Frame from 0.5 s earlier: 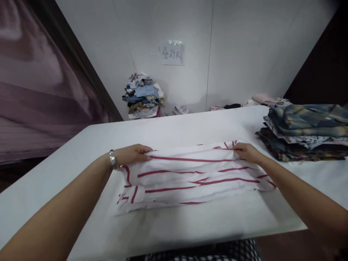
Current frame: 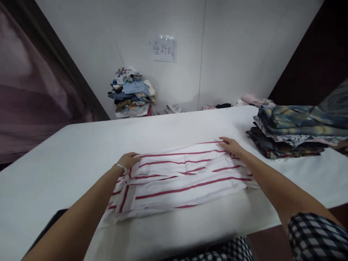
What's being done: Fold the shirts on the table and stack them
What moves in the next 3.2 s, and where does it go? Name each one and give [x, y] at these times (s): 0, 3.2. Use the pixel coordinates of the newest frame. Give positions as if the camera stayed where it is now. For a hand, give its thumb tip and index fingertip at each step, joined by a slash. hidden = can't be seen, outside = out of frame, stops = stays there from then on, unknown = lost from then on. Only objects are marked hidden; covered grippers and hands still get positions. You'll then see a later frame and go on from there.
white shirt with red stripes: [182, 179] [208, 171]
left hand: [141, 158]/[141, 157] [168, 169]/[161, 169]
right hand: [220, 144]/[218, 139] [192, 168]/[196, 152]

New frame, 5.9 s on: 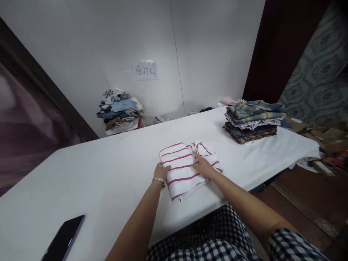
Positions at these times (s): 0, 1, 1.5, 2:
white shirt with red stripes: [186, 168] [187, 176] [177, 140] [174, 177]
right hand: [194, 166]/[193, 153] [201, 182]/[209, 170] [198, 144]/[199, 136] [203, 183]/[197, 172]

